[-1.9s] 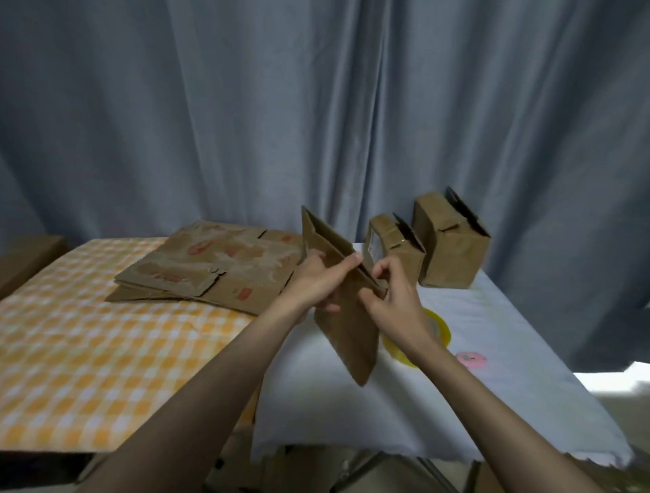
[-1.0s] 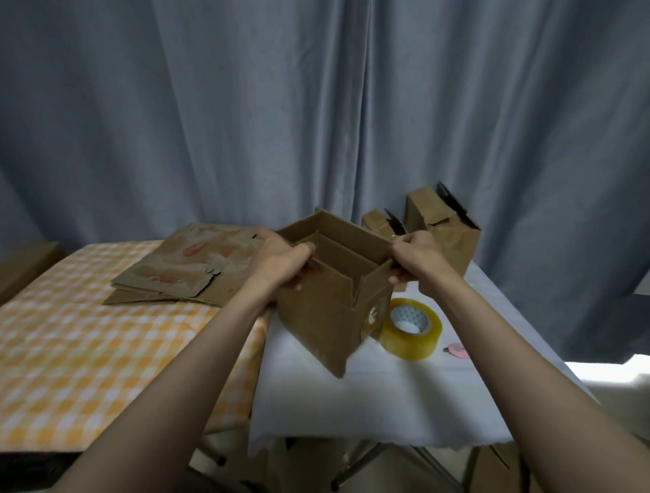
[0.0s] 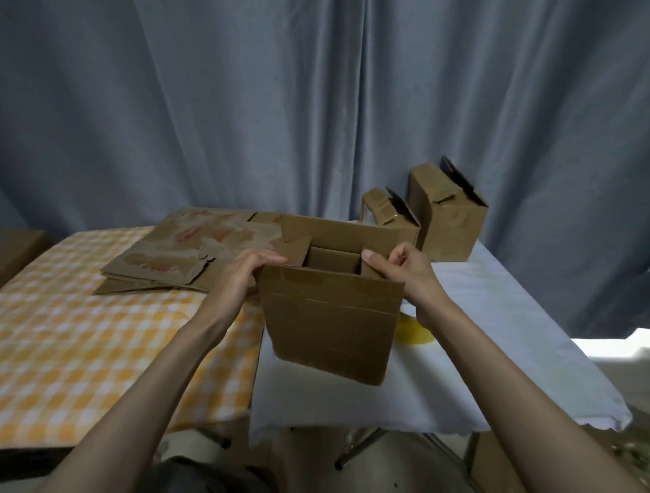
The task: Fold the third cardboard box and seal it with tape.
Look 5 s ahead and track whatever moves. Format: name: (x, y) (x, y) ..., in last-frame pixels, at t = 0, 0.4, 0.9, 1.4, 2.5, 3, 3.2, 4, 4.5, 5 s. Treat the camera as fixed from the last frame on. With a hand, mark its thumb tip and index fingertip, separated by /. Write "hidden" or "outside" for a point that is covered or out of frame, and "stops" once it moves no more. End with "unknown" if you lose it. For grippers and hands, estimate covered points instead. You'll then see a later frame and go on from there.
brown cardboard box: (333, 303) (329, 299) (332, 308) (330, 306) (329, 311) (346, 310) (346, 313) (348, 317) (346, 313) (363, 336)
yellow packing tape roll: (412, 322) (412, 322) (412, 322) (412, 322) (412, 322) (412, 322) (412, 322) (417, 314) (441, 259) (412, 269)
left hand: (262, 251)/(287, 259) (272, 257)/(278, 255) (291, 266)/(273, 244) (307, 264)/(271, 248) (345, 272)/(342, 243) (363, 268)/(356, 241) (364, 275)/(359, 248) (365, 278)/(359, 251) (362, 280)/(356, 252) (381, 298)/(370, 266)
right hand: (363, 249)/(386, 261) (388, 250)/(390, 230) (385, 262)/(379, 262) (378, 263)/(369, 249) (368, 371)/(363, 340) (396, 355)/(384, 330) (390, 359)/(380, 344) (409, 332)/(401, 304) (444, 268)/(443, 250) (417, 273)/(415, 255)

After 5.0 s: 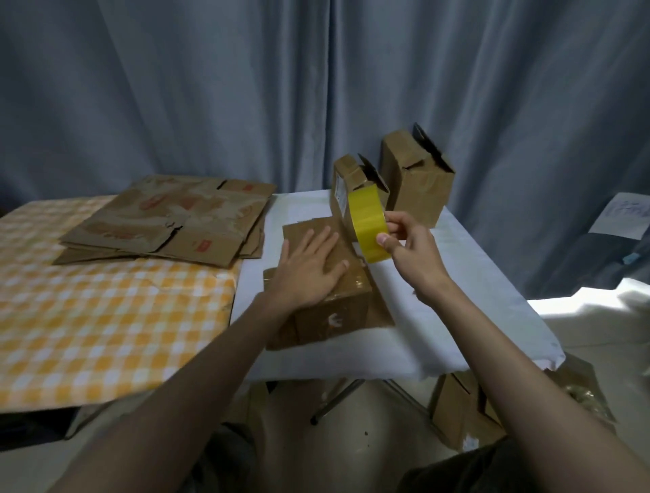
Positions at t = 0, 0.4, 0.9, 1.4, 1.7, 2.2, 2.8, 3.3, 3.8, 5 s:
brown cardboard box: (325, 290) (323, 290) (314, 272) (314, 272) (314, 272) (314, 272) (314, 272) (314, 272) (311, 291) (341, 285)
yellow packing tape roll: (370, 223) (350, 213) (342, 204) (341, 214) (345, 218) (383, 217) (373, 214) (343, 238) (328, 238) (378, 216)
left hand: (347, 258)/(338, 228) (342, 253)/(329, 224) (323, 197)/(330, 164) (337, 210)/(342, 198) (336, 203)/(338, 200) (342, 171)/(343, 164) (333, 162)/(332, 146) (294, 183)/(291, 172) (288, 219)/(293, 206) (287, 229)/(287, 213)
right hand: (381, 233)/(379, 216) (368, 228)/(366, 207) (363, 226)/(361, 200) (360, 236)/(353, 209) (360, 236)/(351, 210) (386, 180)/(386, 182) (376, 186)/(373, 187) (334, 195)/(340, 193) (328, 265)/(335, 255) (395, 224)/(416, 206)

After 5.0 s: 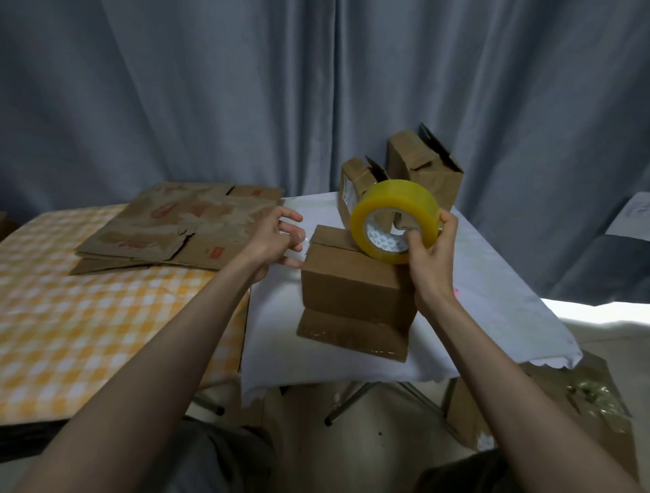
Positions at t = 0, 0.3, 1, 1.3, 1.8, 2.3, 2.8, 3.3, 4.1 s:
brown cardboard box: (357, 290) (357, 290) (357, 290) (360, 291) (360, 291) (364, 291) (365, 290) (354, 288) (328, 277)
yellow packing tape roll: (394, 222) (394, 228) (394, 229) (394, 229) (387, 229) (393, 227) (474, 264) (452, 273) (403, 256)
left hand: (300, 235)/(299, 219) (305, 237)/(305, 225) (298, 237)/(308, 229) (337, 267)/(329, 233) (342, 270)/(334, 241) (360, 284)/(343, 234) (359, 281)/(351, 235) (349, 278)/(334, 237) (370, 278)/(353, 228)
right hand: (408, 228)/(428, 209) (407, 233)/(427, 211) (403, 238)/(424, 216) (406, 240)/(425, 219) (398, 242)/(417, 212) (405, 235)/(419, 206) (502, 266)/(487, 232) (471, 275)/(459, 244) (422, 255)/(416, 227)

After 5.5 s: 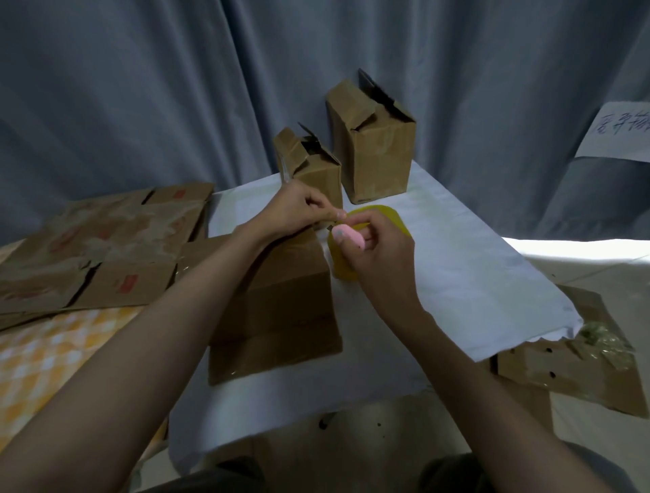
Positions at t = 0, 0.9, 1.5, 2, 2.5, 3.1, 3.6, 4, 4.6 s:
brown cardboard box: (266, 295) (265, 299) (264, 294) (258, 304) (252, 294) stops
yellow packing tape roll: (368, 236) (368, 236) (363, 242) (379, 245) (370, 231) (377, 228) (370, 226) (371, 223) (378, 222)
small pink box cutter: (348, 237) (394, 263) hidden hidden hidden hidden hidden hidden hidden
left hand: (343, 215)/(340, 216) (344, 215)/(342, 219) (336, 194)/(328, 200) (328, 244)/(328, 245) (373, 222)/(349, 212) (380, 220)/(359, 194) (353, 214)/(348, 185) (332, 224)/(333, 195) (348, 220)/(339, 200)
right hand: (340, 229)/(349, 226) (384, 274)/(384, 265) (383, 234)/(367, 200) (384, 254)/(396, 218) (353, 266)/(384, 254) (354, 259)/(387, 246) (354, 255)/(378, 241) (358, 263)/(381, 231) (359, 260)/(385, 230)

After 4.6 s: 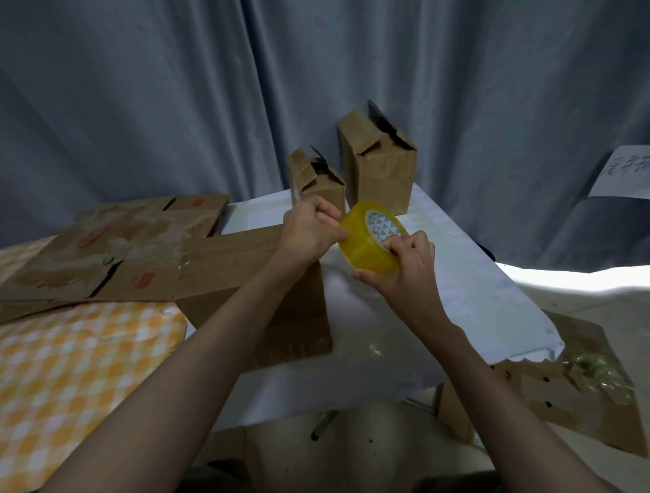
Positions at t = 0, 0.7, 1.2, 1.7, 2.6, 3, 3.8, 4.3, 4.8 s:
yellow packing tape roll: (373, 239) (373, 250) (384, 276) (373, 314) (342, 325) (344, 330) (330, 305) (332, 314) (336, 314)
small pink box cutter: hidden hidden hidden hidden (417, 291) (417, 291) (417, 291) (417, 291) (415, 276)
left hand: (345, 234)/(339, 216) (337, 224)/(346, 220) (350, 209)/(346, 209) (310, 192)/(306, 193) (309, 217)/(306, 215) (309, 220)/(300, 202) (309, 235)/(300, 210) (311, 238)/(299, 211) (309, 239)/(305, 225)
right hand: (353, 272)/(380, 246) (358, 256)/(380, 250) (362, 237)/(392, 269) (354, 266)/(361, 282) (326, 280)/(338, 295) (325, 291)/(331, 302) (316, 273)/(324, 280) (316, 283)/(329, 289) (420, 278)/(407, 272)

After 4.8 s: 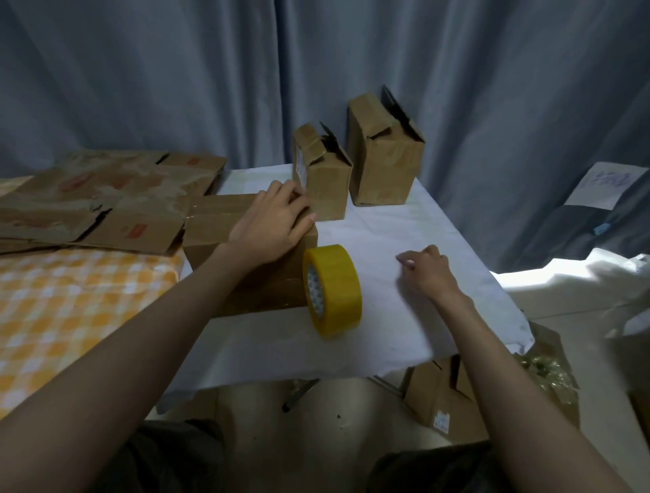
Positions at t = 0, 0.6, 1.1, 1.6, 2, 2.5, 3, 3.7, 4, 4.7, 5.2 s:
yellow packing tape roll: (331, 290) (330, 292) (331, 291) (330, 293) (332, 295) (340, 300) (358, 285) stops
small pink box cutter: (409, 263) (368, 219) (323, 239) (365, 250) (397, 258) (397, 258) hidden hidden hidden hidden hidden
left hand: (315, 212)/(311, 199) (333, 256)/(309, 201) (333, 258)/(308, 201) (332, 260)/(308, 203) (335, 255)/(309, 204) (321, 247)/(305, 215) (331, 239)/(311, 206) (310, 184)/(307, 196) (315, 201)/(312, 195) (320, 244)/(318, 234) (332, 240)/(334, 239)
right hand: (413, 266)/(401, 259) (360, 223)/(361, 211) (326, 238)/(316, 233) (376, 264)/(369, 257) (326, 241)/(322, 256) (345, 252)/(334, 252) (353, 254)/(353, 236) stops

